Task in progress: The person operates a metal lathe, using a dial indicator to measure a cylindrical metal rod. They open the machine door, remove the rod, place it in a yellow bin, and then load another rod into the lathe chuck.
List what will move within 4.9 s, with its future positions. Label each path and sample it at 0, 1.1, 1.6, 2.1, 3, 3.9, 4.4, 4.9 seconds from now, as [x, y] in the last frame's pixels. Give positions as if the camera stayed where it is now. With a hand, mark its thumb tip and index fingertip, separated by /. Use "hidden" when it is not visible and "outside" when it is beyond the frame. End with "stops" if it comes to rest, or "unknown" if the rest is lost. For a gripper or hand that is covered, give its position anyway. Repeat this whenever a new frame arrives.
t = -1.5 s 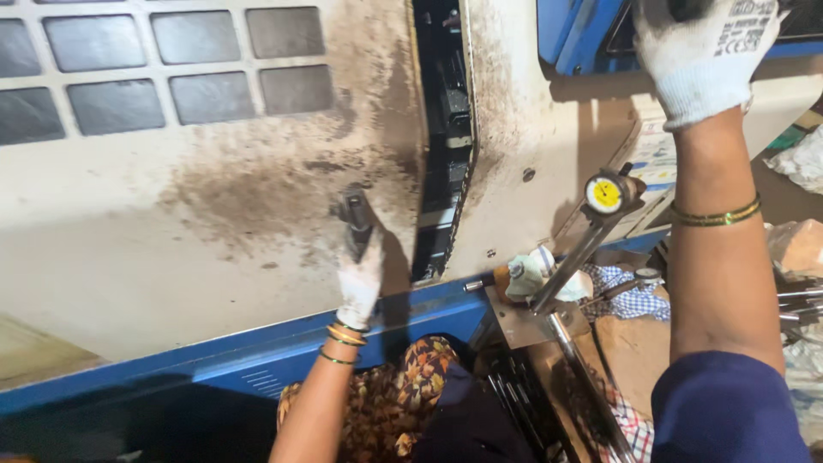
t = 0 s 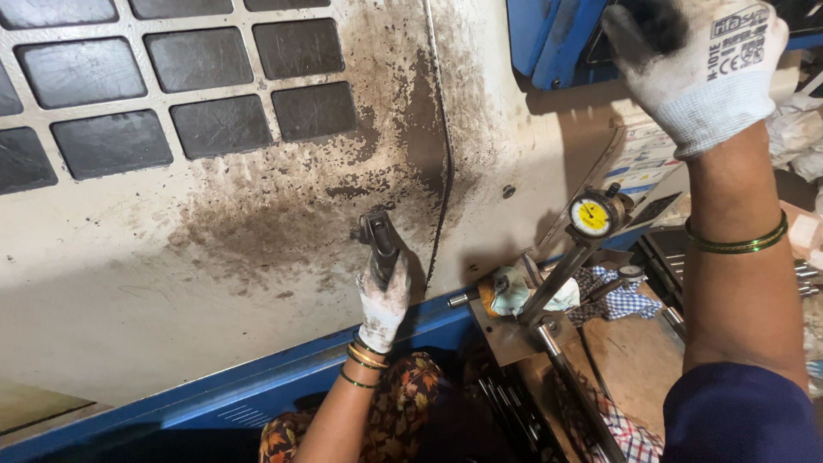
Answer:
cream sliding machine door with windows: [238, 229] [259, 240] stops
hollow steel rod with shiny ends: [579, 392] [579, 392] [579, 392] [579, 392] [623, 331] [632, 331] [628, 335] [643, 312]
left hand: [403, 258]/[397, 246] [403, 257]/[396, 238] [406, 260]/[402, 246] [401, 261]/[390, 242] [524, 356]/[522, 325] [542, 371]/[541, 349] [538, 370]/[540, 353] [523, 360]/[522, 345]
right hand: [621, 24]/[632, 19] [636, 21]/[646, 19] [695, 67]/[699, 66] [648, 282]/[653, 266] [596, 313]/[609, 313] [628, 323]/[615, 317] [638, 311]/[637, 313] [659, 291]/[656, 302]

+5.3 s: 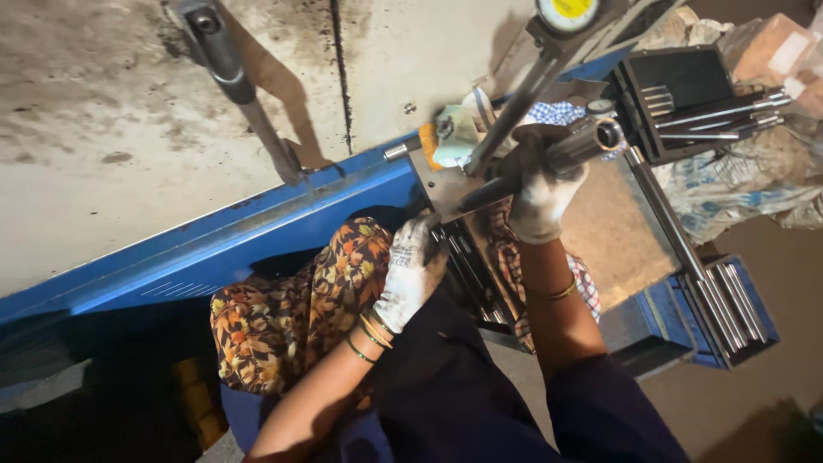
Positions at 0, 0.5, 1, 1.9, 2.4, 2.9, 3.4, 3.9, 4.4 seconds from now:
hollow steel rod with shiny ends: [534, 170] [508, 175] [515, 169] [515, 160] [513, 160] [514, 155] [512, 155] stops
left hand: [443, 247]/[438, 217] [462, 237]/[456, 202] [474, 225]/[466, 199] stops
right hand: [526, 139]/[527, 138] [499, 141]/[503, 130] [487, 157]/[503, 144] [491, 152]/[506, 143] [491, 148]/[507, 140] [493, 146]/[512, 141] [491, 145]/[506, 144] [496, 147]/[500, 144] [493, 144]/[496, 144]

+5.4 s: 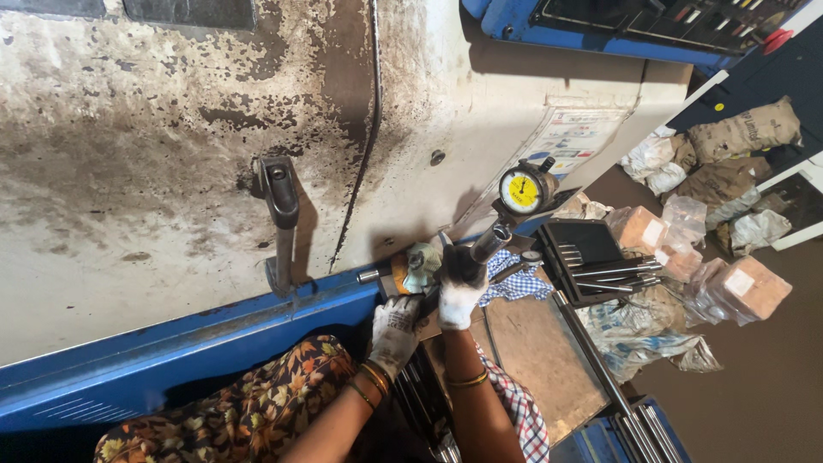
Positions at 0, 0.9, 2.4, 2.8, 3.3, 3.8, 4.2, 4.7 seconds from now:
hollow steel rod with shiny ends: [464, 264] [464, 263] [464, 264] [464, 263] [463, 263] [460, 266] [445, 278] [441, 284]
right hand: [448, 253]/[454, 253] [446, 253]/[454, 252] [447, 253]/[459, 251] [445, 256]/[463, 248] [447, 250]/[459, 250] [447, 249]/[460, 250] [485, 277]/[491, 260] [511, 265]/[515, 271]

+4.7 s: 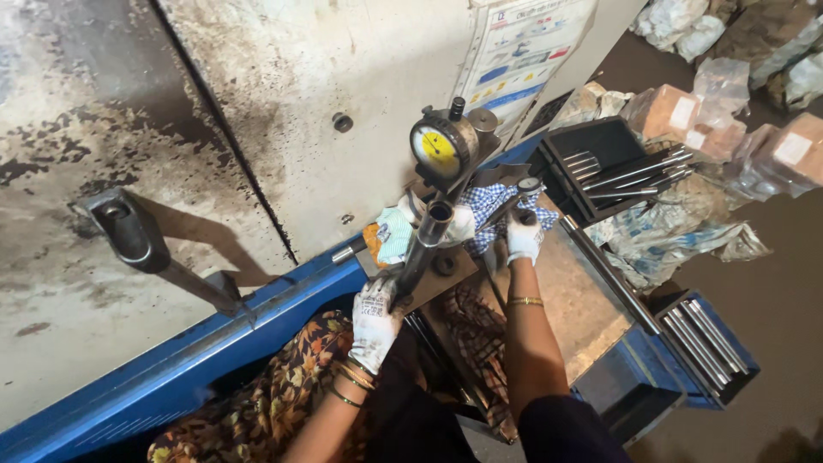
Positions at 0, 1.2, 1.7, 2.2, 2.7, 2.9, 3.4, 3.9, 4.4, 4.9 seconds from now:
hollow steel rod with shiny ends: [420, 255] [421, 252] [421, 253] [419, 260] [422, 262] [426, 271] [425, 273] [427, 282] [427, 284] [430, 276]
bore gauge with white dial: [507, 207] [590, 177] [662, 110] [561, 107] [543, 118] [539, 126] [535, 121] [546, 120] [526, 124] [582, 115]
left hand: [406, 301]/[395, 278] [407, 291]/[386, 254] [416, 241]/[444, 201] [426, 242]/[435, 205] [427, 246]/[435, 216] [439, 248]/[446, 223] [413, 232]/[458, 229] [432, 245]/[451, 226] [436, 246]/[453, 232] [434, 241]/[456, 234]
right hand: [507, 209]/[513, 214] [596, 174]/[590, 177] [663, 127]/[659, 100] [552, 120]/[572, 100] [530, 136]/[553, 114] [528, 141]/[547, 120] [506, 161]/[525, 129] [512, 160]/[532, 133] [500, 166]/[524, 138] [558, 147]/[578, 123]

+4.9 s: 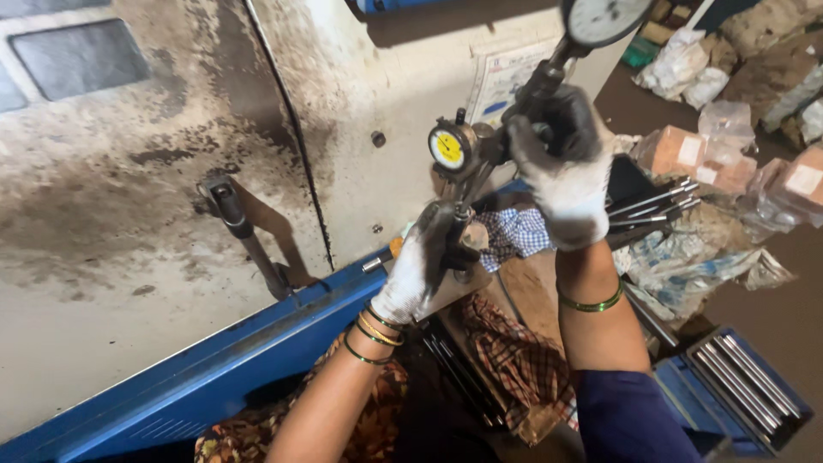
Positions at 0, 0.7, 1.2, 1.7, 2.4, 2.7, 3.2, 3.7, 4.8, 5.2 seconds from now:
hollow steel rod with shiny ends: [442, 244] [445, 237] [449, 233] [451, 243] [377, 309] [335, 341] [285, 369] [252, 373] [257, 377] [260, 375]
bore gauge with white dial: [534, 100] [554, 192] [529, 233] [528, 230] [491, 239] stops
left hand: [444, 214]/[462, 212] [465, 248]/[452, 214] [458, 241]/[456, 221] [466, 249]/[443, 221] [375, 326]/[374, 296] [344, 375]/[317, 332] [283, 383]/[250, 375] [232, 397]/[216, 380] [217, 422]/[216, 382] [189, 425]/[213, 372]
right hand: [518, 121]/[528, 103] [560, 182]/[561, 181] [525, 218]/[540, 219] [527, 219]/[535, 223] [388, 300]/[384, 283] [345, 329]/[340, 308] [266, 344]/[259, 325] [238, 350]/[231, 335] [254, 355]/[245, 347] [277, 319]/[253, 326]

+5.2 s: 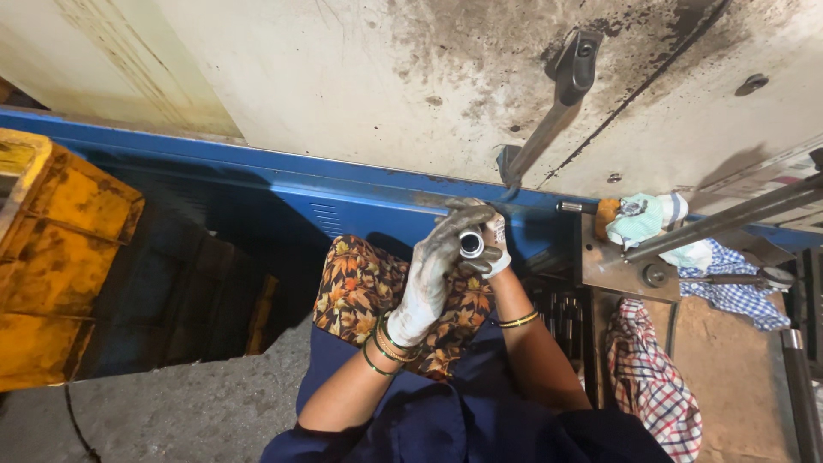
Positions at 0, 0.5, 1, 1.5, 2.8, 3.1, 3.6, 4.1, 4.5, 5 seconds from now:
hollow steel rod with shiny ends: [471, 243] [465, 247] [450, 228] [404, 224] [461, 250] [448, 256] [448, 255] [470, 236] [388, 237] [199, 253]
left hand: [452, 243]/[482, 215] [474, 264]/[482, 218] [386, 235]/[415, 225] [323, 230]/[349, 228] [424, 251]/[431, 228] [463, 277]/[449, 234] [437, 233]/[444, 231] [398, 231]/[418, 248] [327, 228]/[364, 206] [128, 257]/[157, 222]
right hand: [486, 208]/[461, 199] [475, 214]/[457, 204] [478, 230]/[465, 200] [425, 259]/[438, 224] [430, 247]/[440, 224] [427, 268]/[435, 228] [435, 264]/[440, 226] [431, 222]/[440, 215] [400, 260]/[394, 237] [280, 283]/[277, 218]

